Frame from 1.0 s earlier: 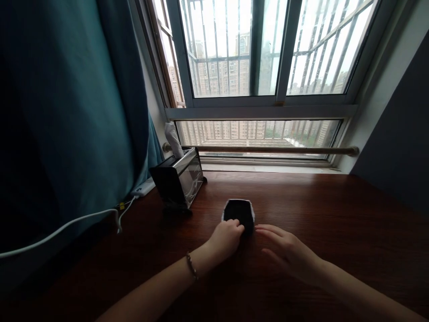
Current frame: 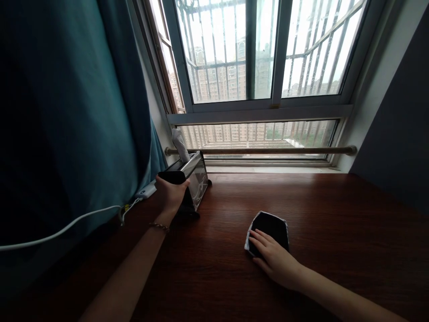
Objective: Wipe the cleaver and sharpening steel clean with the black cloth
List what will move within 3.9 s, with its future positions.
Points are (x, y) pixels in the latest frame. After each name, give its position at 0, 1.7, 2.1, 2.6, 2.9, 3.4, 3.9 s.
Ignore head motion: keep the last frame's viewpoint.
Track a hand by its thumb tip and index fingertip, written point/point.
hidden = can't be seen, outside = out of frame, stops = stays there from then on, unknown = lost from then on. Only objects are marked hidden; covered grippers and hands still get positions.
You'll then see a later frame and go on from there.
black cloth with white backing: (269, 232) (261, 246) (261, 246) (261, 246) (261, 246) (266, 240) (269, 242)
black knife block: (188, 183) (223, 187) (226, 185) (234, 184) (238, 181) (241, 188) (241, 188)
cleaver with white-wrapped handle: (182, 149) (182, 149) (182, 149) (182, 149) (182, 149) (182, 149) (245, 142)
left hand: (189, 180)/(161, 174) (221, 197)/(211, 181) (206, 160)/(204, 156) unknown
right hand: (255, 259)/(248, 238) (235, 210)/(241, 191) (218, 195)/(246, 170) (226, 190)/(249, 172) (234, 188)/(252, 169) (267, 238)/(262, 215) (270, 240)/(264, 218)

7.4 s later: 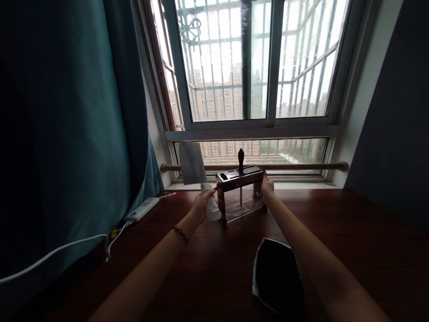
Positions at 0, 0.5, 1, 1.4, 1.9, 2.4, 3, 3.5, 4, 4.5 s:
black cloth with white backing: (278, 276) (278, 276) (278, 276) (278, 267) (315, 320) (387, 252) (304, 231) (327, 223) (373, 226) (322, 232)
black knife block: (241, 194) (240, 195) (252, 203) stops
cleaver with white-wrapped handle: (197, 174) (196, 174) (203, 190) (233, 213) (274, 229) (300, 232) (301, 251) (307, 252) (297, 236) (300, 239)
left hand: (213, 186)/(214, 186) (214, 185)/(217, 186) (227, 213)/(228, 213) (220, 250)/(213, 251) (256, 257)/(248, 258) (286, 245)/(277, 253) (294, 267)/(287, 268) (296, 269)/(289, 270) (287, 250)/(280, 258) (295, 266)/(286, 262)
right hand: (264, 170)/(260, 176) (258, 171)/(254, 175) (278, 182)/(267, 186) (270, 290)/(259, 270) outside (387, 279)/(384, 251) (308, 250)/(301, 248) (332, 226)/(327, 218) (387, 227)/(380, 223) (325, 236)/(317, 227)

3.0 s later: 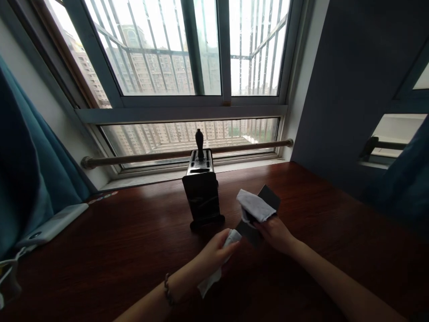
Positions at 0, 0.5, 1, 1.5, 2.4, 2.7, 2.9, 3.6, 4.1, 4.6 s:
black cloth with white backing: (255, 207) (274, 195) (304, 190) (269, 204) (266, 210) (282, 205) (265, 217) (274, 208) (293, 201) (310, 195)
cleaver with white-wrapped handle: (248, 227) (252, 228) (245, 215) (247, 217) (248, 224) (249, 222) (248, 224) (256, 235) (257, 229) (249, 214)
left hand: (242, 244)/(238, 245) (243, 246)/(238, 247) (236, 230)/(231, 239) (242, 244)/(236, 241) (243, 248)/(241, 244) (242, 245)/(239, 241) (243, 247)/(240, 243) (247, 265)/(248, 262) (243, 258)/(243, 256) (217, 234)/(226, 227)
right hand: (257, 223)/(252, 222) (275, 198)/(273, 191) (311, 190)/(308, 188) (270, 208)/(264, 201) (263, 214)/(256, 204) (282, 196)/(281, 193) (266, 219)/(264, 215) (272, 203)/(276, 203) (293, 187)/(297, 190) (324, 189)/(323, 188)

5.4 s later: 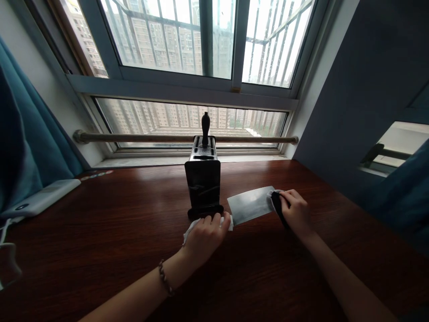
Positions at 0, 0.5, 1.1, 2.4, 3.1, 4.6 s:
black cloth with white backing: (278, 206) (262, 210) (268, 208) (283, 201) (280, 202) (264, 229)
cleaver with white-wrapped handle: (245, 207) (240, 212) (243, 219) (251, 217) (247, 213) (252, 207)
left hand: (216, 223)/(225, 215) (217, 223)/(225, 218) (223, 227)/(230, 222) (217, 226)/(226, 222) (217, 223)/(224, 218) (237, 238)/(237, 237)
right hand: (281, 197)/(277, 195) (260, 222)/(250, 214) (257, 214)/(252, 202) (282, 196)/(280, 195) (281, 197)/(281, 196) (272, 235)/(266, 229)

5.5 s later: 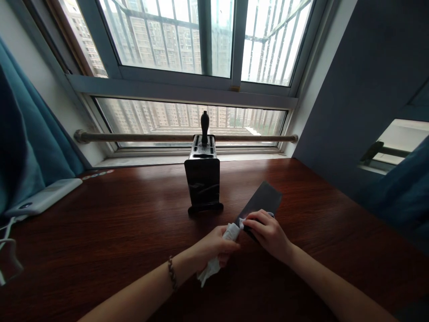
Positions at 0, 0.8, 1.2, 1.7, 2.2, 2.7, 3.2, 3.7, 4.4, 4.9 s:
black cloth with white backing: (251, 225) (264, 216) (270, 206) (278, 197) (265, 214) (276, 198) (262, 217) (263, 208) (255, 217) (285, 195)
cleaver with white-wrapped handle: (253, 208) (250, 211) (251, 225) (255, 226) (252, 228) (253, 224) (249, 210) stops
left hand: (243, 248)/(236, 240) (238, 245)/(235, 240) (238, 250)/(234, 243) (238, 253)/(234, 243) (240, 252)/(235, 243) (239, 251)/(233, 242) (239, 242)/(233, 237) stops
right hand: (252, 226)/(242, 223) (249, 231)/(240, 228) (257, 213)/(250, 207) (276, 194)/(273, 191) (253, 224)/(245, 219) (274, 197)/(271, 191) (247, 231)/(239, 226) (260, 211)/(255, 207) (257, 222)/(250, 218) (283, 193)/(282, 192)

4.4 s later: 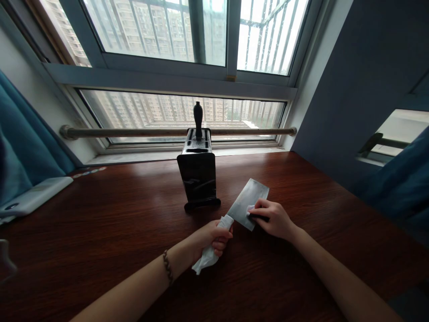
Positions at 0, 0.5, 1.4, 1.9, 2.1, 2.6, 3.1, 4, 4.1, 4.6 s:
black cloth with white backing: (253, 212) (283, 189) (249, 210) (250, 209) (254, 201) (251, 206) (256, 214) (276, 190) (272, 191) (267, 193)
cleaver with white-wrapped handle: (243, 208) (245, 209) (245, 218) (244, 221) (247, 220) (247, 222) (253, 208) (251, 222) (250, 222) (249, 219)
left hand: (233, 237)/(229, 232) (234, 237)/(230, 232) (235, 245)/(231, 237) (236, 247)/(232, 237) (235, 248)/(233, 238) stops
right hand: (255, 217)/(248, 213) (281, 187)/(280, 187) (251, 220)/(241, 216) (251, 218)/(243, 215) (256, 207)/(250, 204) (254, 212)/(247, 208) (245, 231)/(236, 226) (277, 190)/(274, 186) (274, 193)/(270, 187) (266, 198)/(262, 193)

